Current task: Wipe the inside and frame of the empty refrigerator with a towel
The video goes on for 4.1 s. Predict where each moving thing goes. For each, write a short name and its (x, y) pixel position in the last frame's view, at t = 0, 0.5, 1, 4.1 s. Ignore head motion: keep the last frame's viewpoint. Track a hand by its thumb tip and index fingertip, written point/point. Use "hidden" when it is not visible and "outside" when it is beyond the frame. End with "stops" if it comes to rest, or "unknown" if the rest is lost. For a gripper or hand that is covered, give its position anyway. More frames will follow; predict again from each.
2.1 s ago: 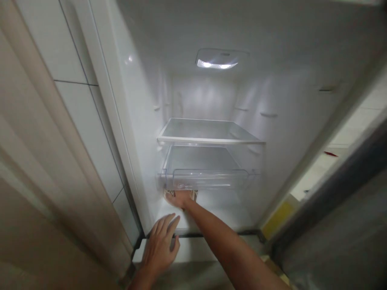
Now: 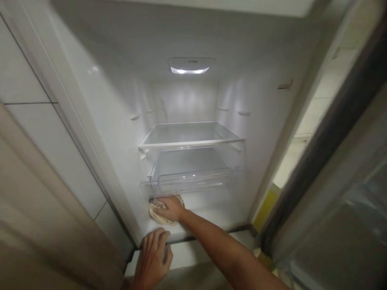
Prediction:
brown patterned towel with cream trim: (163, 209) (207, 208) (198, 213) (205, 198)
left hand: (164, 244)/(169, 233) (166, 244)/(172, 230) (166, 244)/(175, 227) (166, 240)/(176, 224)
right hand: (152, 219)/(153, 210) (196, 206)/(198, 198) (184, 218)/(187, 207) (189, 190)/(189, 188)

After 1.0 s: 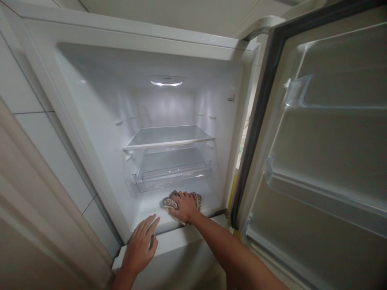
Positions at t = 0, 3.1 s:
brown patterned towel with cream trim: (181, 205) (188, 192)
right hand: (168, 210)/(171, 200) (173, 186)/(173, 186)

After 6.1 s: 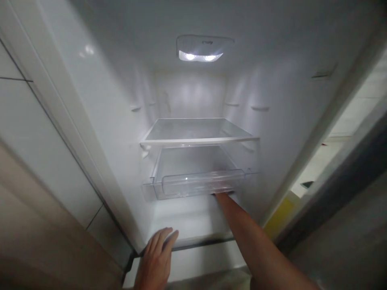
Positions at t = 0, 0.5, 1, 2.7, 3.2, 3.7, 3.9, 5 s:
brown patterned towel with cream trim: hidden hidden (170, 216) hidden hidden (164, 211) (169, 228) (219, 206)
left hand: (164, 248)/(178, 233) (164, 245)/(178, 232) (164, 247)/(175, 235) (163, 248)/(179, 235) (166, 246)/(179, 233) (164, 248)/(175, 237) (164, 250)/(172, 247) (164, 246)/(174, 233)

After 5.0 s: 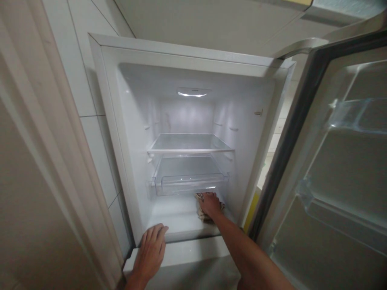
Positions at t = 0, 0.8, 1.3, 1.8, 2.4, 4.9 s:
brown patterned towel with cream trim: (207, 207) (189, 220) (220, 287) outside outside outside
left hand: (159, 237)/(168, 227) (162, 237)/(168, 228) (195, 243)/(195, 239) (219, 264)/(208, 251) (199, 271)/(201, 256) unknown
right hand: (201, 199)/(202, 195) (182, 220)/(181, 208) (236, 250)/(212, 256) (255, 286)/(238, 256) (252, 253)/(236, 244) (256, 262)/(244, 271)

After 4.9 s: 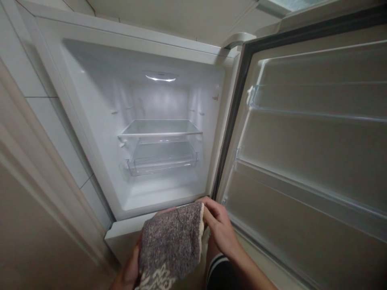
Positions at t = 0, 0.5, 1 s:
brown patterned towel with cream trim: (171, 244) (162, 240) (164, 242)
right hand: (197, 204)/(192, 213) (195, 213)/(187, 218) (181, 224)/(178, 218)

